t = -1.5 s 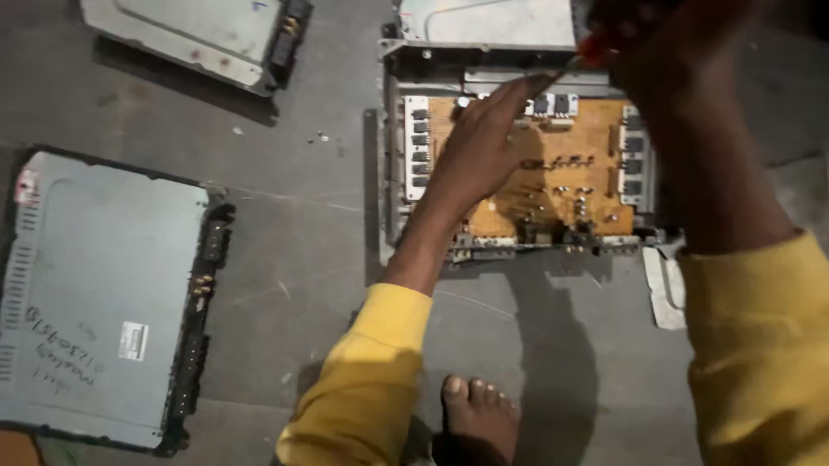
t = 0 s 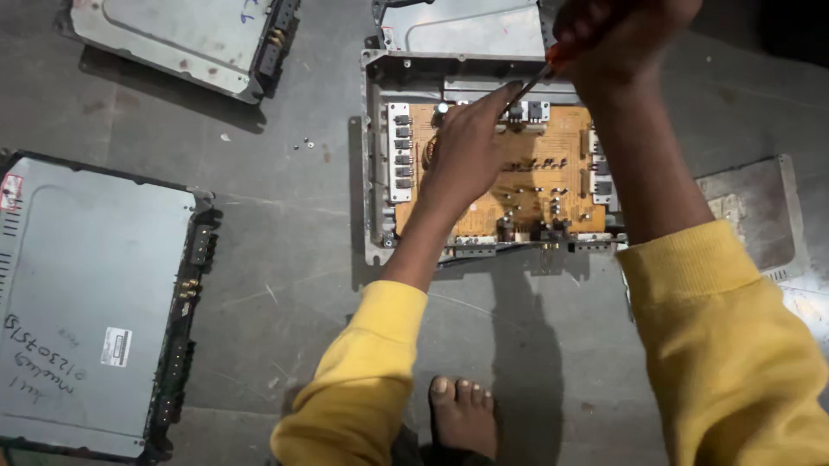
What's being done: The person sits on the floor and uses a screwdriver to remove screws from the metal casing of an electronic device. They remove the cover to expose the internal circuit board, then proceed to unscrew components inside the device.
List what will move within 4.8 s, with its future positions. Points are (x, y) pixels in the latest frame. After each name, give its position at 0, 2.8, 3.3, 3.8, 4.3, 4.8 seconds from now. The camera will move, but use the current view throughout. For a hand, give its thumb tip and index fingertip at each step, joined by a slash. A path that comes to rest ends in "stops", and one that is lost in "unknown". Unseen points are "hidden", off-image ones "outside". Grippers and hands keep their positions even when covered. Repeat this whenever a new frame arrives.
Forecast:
red-handled screwdriver: (553, 57) (540, 61) (560, 72) (594, 74) (608, 62) (573, 88)
left hand: (494, 138)/(514, 82) (518, 95)/(530, 77) (503, 116)/(509, 79) (510, 112)/(505, 92) (540, 89)/(537, 85) (542, 100)/(559, 81)
right hand: outside/(619, 6) (547, 61)/(563, 44) (562, 86)/(562, 60) (594, 71)/(614, 64) (596, 68)/(620, 54) (596, 88)/(599, 87)

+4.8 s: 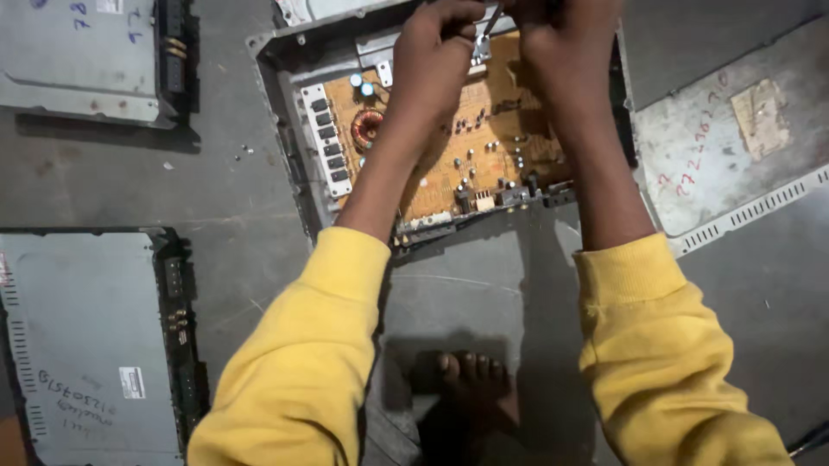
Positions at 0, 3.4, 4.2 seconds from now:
red-handled screwdriver: (499, 10) hidden outside
left hand: (470, 36)/(485, 5) (487, 8)/outside (482, 17)/outside

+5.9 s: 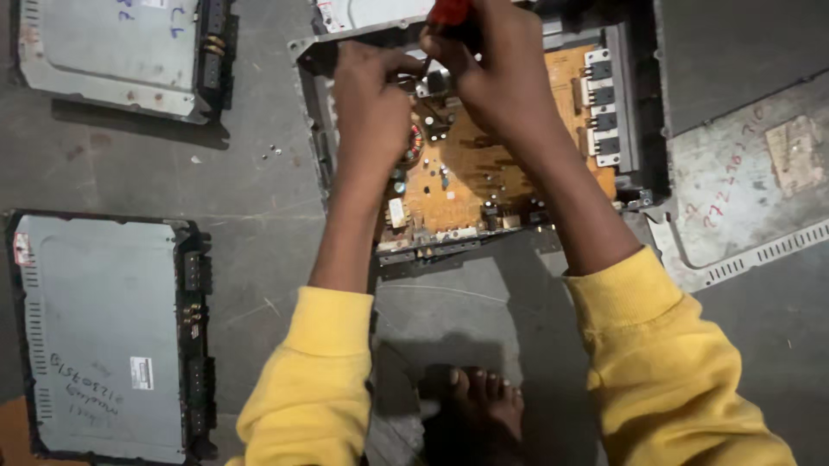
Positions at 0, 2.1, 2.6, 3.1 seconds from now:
red-handled screwdriver: (444, 18) hidden hidden (418, 29)
left hand: (392, 89)/(413, 63) (419, 77)/(423, 44) (415, 39)/(407, 10) (447, 41)/outside

